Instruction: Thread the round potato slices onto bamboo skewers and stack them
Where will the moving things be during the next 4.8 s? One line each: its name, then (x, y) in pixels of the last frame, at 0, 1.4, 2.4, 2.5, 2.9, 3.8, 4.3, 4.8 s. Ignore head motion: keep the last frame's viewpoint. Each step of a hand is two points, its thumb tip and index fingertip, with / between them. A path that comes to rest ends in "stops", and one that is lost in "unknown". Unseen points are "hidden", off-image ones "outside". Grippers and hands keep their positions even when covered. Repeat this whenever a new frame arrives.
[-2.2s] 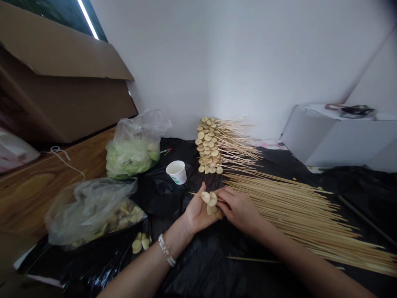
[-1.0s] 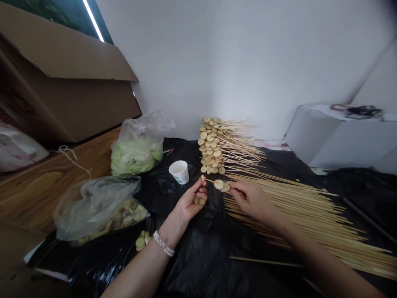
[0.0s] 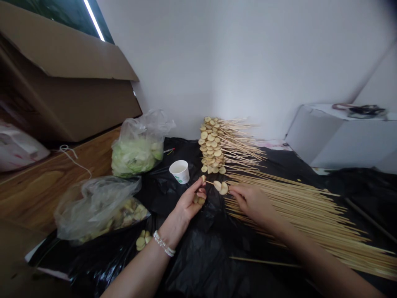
left hand: (201, 180)/(203, 179) (206, 181)/(205, 182) (203, 180)/(203, 182) (203, 180)/(203, 182) (205, 180)/(204, 183) (208, 183)/(208, 185) (210, 184)/(210, 186) (206, 180)/(207, 186)
right hand: (233, 192)/(227, 195) (232, 195)/(230, 202) (233, 195)/(231, 202) (233, 195)/(231, 202) (232, 195)/(231, 203) (233, 200)/(227, 201) (230, 200)/(227, 206) (229, 197)/(228, 205)

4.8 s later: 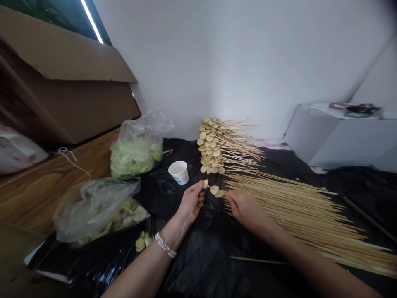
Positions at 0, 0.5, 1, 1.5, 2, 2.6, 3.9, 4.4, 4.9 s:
bamboo skewer with potato slices: (218, 192) (218, 194) (218, 194) (218, 194) (218, 193) (221, 186) (207, 203) (208, 209) (226, 186)
small wedge-shaped potato slice: (206, 183) (207, 185) (208, 185) (209, 186) (210, 187) (211, 179) (193, 198) (193, 208) (213, 181)
large round potato slice: hidden hidden hidden hidden hidden (198, 199) hidden hidden (216, 212)
left hand: (205, 180)/(207, 186) (208, 182)/(208, 188) (209, 183)/(210, 189) (210, 184)/(210, 191) (210, 183)/(210, 192) (199, 180)/(206, 179) (205, 181)/(223, 184) (208, 183)/(227, 187) (215, 188)/(223, 191)
right hand: (228, 197)/(227, 205) (230, 199)/(227, 205) (229, 200)/(226, 206) (228, 199)/(227, 207) (228, 199)/(223, 204) (232, 193)/(227, 195) (214, 210)/(213, 208) (217, 207)/(215, 207) (233, 189)/(233, 196)

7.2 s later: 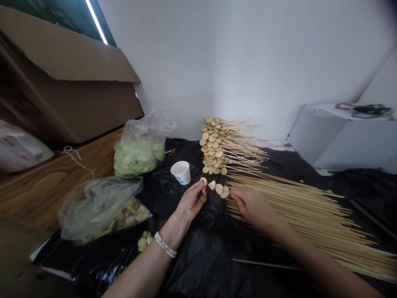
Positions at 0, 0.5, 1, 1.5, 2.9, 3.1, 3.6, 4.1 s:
bamboo skewer with potato slices: (223, 190) (221, 193) (223, 188) (245, 164) (220, 133) hidden hidden hidden
small wedge-shaped potato slice: (212, 185) (212, 187) (213, 183) (236, 158) hidden hidden hidden hidden
small potato slice: (203, 181) (205, 183) (206, 178) (228, 154) hidden hidden hidden hidden
large round potato slice: (203, 199) (203, 200) (204, 200) (207, 206) (207, 204) (208, 199) stops
left hand: (204, 183)/(204, 181) (208, 185)/(206, 183) (207, 182)/(206, 182) (212, 188)/(215, 185) (209, 186)/(211, 183) (200, 181)/(209, 180) (204, 181)/(216, 182) (208, 184)/(216, 183)
right hand: (234, 195)/(231, 202) (232, 198)/(229, 204) (235, 193)/(231, 199) (256, 171)/(250, 171) (227, 134)/(222, 133) (225, 156)/(221, 156) (214, 198)/(211, 199) (254, 243)/(255, 249)

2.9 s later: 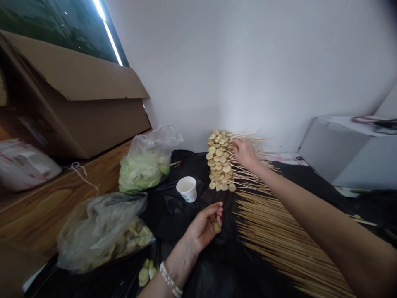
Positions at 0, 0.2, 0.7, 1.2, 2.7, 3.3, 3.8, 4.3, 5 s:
large round potato slice: (217, 227) (217, 221) (220, 219) (221, 221) hidden hidden hidden hidden (171, 281)
bare bamboo skewer: outside outside outside outside (275, 228) hidden hidden hidden hidden
left hand: (219, 207)/(221, 203) (209, 200)/(218, 199) (213, 201)/(226, 203) (218, 204)/(227, 204) (244, 237)/(247, 234) (232, 218)/(234, 220) (214, 206)/(219, 195) (204, 199)/(208, 189) (169, 183)/(172, 173)
right hand: (236, 148)/(230, 146) (236, 173)/(231, 173) (225, 222)/(221, 223) (277, 287)/(279, 295) (261, 218)/(259, 223) (256, 226)/(256, 234) (256, 223)/(255, 227) (255, 227)/(255, 232) (256, 229)/(256, 234)

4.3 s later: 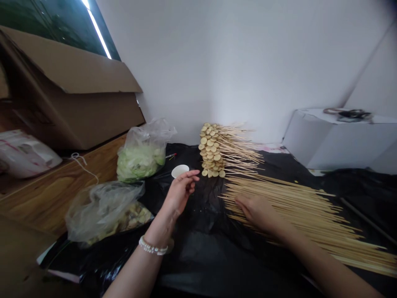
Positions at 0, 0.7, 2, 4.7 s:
white paper cup: (180, 172) (180, 172) (185, 176) (207, 193)
clear plastic bag of potato slices: (107, 213) (107, 213) (107, 213) (119, 212)
left hand: (194, 180)/(198, 172) (164, 168)/(166, 159) (186, 181)/(194, 164) (127, 202)/(124, 201)

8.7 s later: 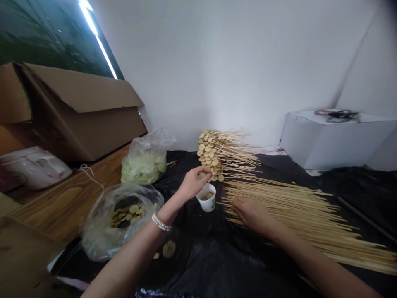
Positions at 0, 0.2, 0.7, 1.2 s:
handful of potato slices: (203, 177) (204, 177) (205, 185) (206, 195)

